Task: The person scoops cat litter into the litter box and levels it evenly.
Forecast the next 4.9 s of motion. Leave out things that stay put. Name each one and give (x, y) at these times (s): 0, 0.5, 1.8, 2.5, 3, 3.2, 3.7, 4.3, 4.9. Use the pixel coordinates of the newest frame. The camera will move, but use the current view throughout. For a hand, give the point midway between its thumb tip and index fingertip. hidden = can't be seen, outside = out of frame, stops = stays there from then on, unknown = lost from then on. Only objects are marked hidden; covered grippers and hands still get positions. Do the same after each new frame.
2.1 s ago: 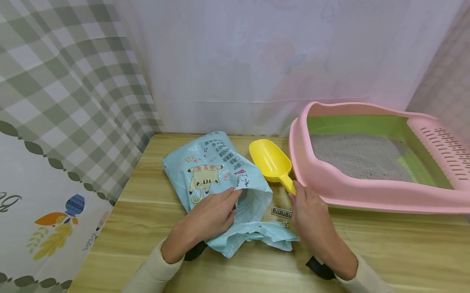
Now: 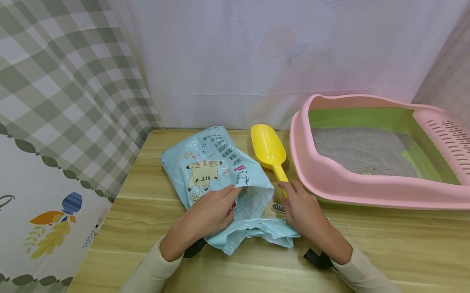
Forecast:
light blue cat litter bag: (217, 177) (218, 177) (218, 177) (218, 179) (217, 179) (216, 177) (214, 172) (210, 167) (210, 165)
left hand: (233, 202) (233, 203) (239, 204) (208, 222) (198, 225) (195, 227) (189, 213) (178, 193) (201, 195)
right hand: (278, 193) (278, 193) (281, 192) (263, 185) (266, 179) (265, 181) (260, 178) (249, 156) (251, 174)

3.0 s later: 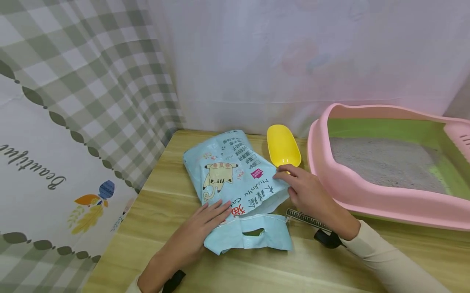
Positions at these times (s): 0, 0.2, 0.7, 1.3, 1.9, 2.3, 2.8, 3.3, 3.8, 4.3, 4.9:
light blue cat litter bag: (232, 179) (231, 178) (230, 173) (227, 168) stops
metal bag clip: (305, 220) (305, 220) (305, 220) (305, 220) (305, 220) (305, 220) (305, 220) (305, 220) (305, 220) (298, 208) (294, 215)
left hand: (212, 221) (209, 223) (204, 209) (196, 190) (217, 194) (213, 201) (211, 202) stops
right hand: (280, 183) (278, 185) (274, 182) (264, 160) (265, 178) (265, 177) (270, 171) (276, 171) (310, 211) (317, 215) (309, 226)

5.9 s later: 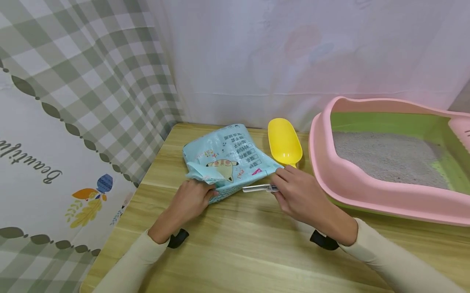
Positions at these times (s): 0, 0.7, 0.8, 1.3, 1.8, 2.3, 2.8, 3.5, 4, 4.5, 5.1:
metal bag clip: (262, 188) (244, 184) (242, 184) (237, 184) stops
right hand: (272, 189) (255, 181) (254, 181) (251, 181) stops

